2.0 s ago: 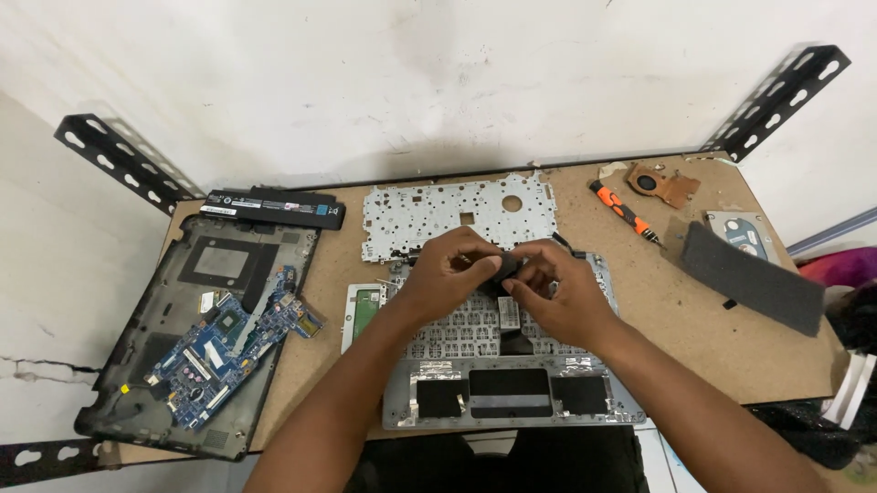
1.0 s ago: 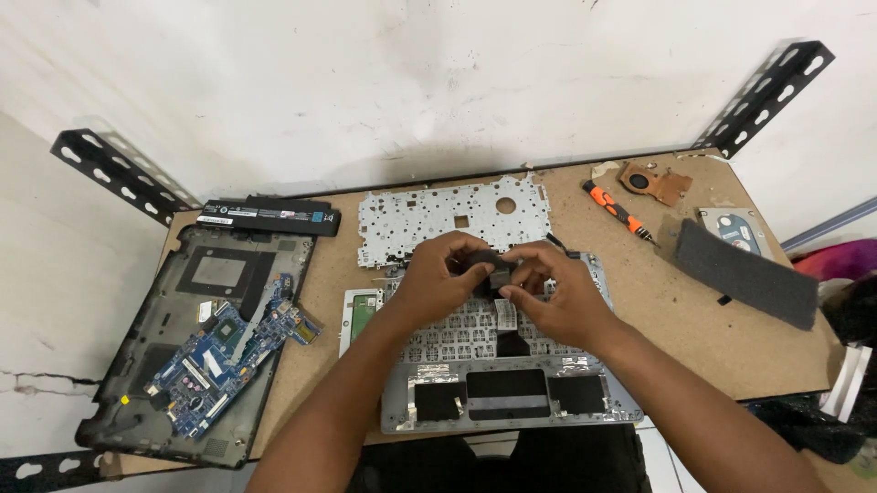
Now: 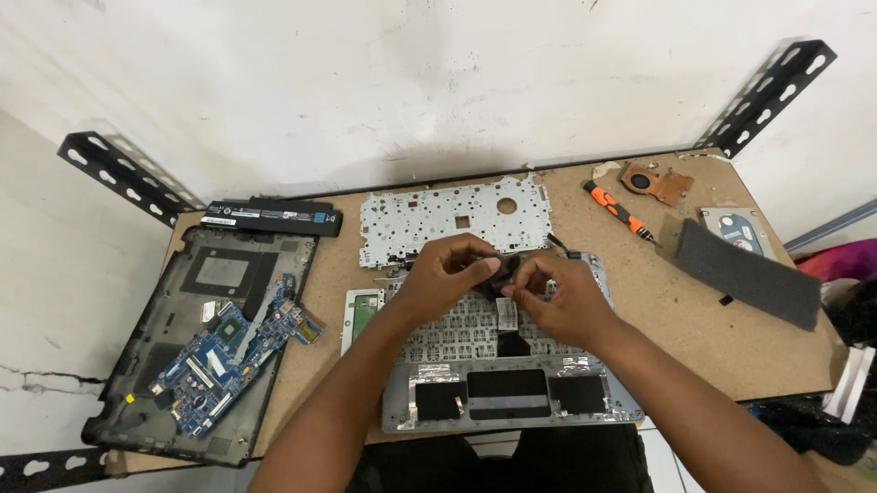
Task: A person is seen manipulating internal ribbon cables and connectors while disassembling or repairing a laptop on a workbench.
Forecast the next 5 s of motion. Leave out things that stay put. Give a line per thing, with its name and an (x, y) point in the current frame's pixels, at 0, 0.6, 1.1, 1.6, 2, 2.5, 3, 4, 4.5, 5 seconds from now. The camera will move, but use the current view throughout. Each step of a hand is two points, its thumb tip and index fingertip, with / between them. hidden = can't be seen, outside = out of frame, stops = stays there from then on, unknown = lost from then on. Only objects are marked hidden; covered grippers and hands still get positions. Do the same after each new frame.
small black foam pad: (500, 270) (489, 271) (485, 273) (485, 271) (483, 257) (497, 267) (493, 270) (498, 267) (486, 264) (487, 265)
left hand: (490, 261)/(498, 258) (490, 279)/(502, 258) (491, 281)/(498, 262) (489, 277)/(496, 261) (475, 255)/(480, 239) (491, 267)/(485, 261) (495, 278)/(481, 266) (492, 273)/(490, 263) (490, 267)/(478, 259) (490, 268)/(478, 259)

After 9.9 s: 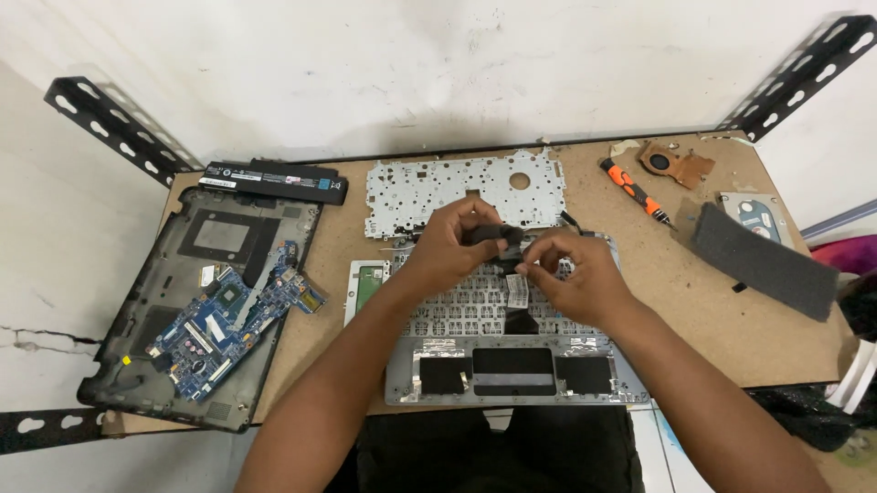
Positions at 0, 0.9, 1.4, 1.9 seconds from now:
left hand: (501, 248)/(500, 229) (499, 229)/(500, 218) (501, 235)/(510, 218) (519, 245)/(534, 240)

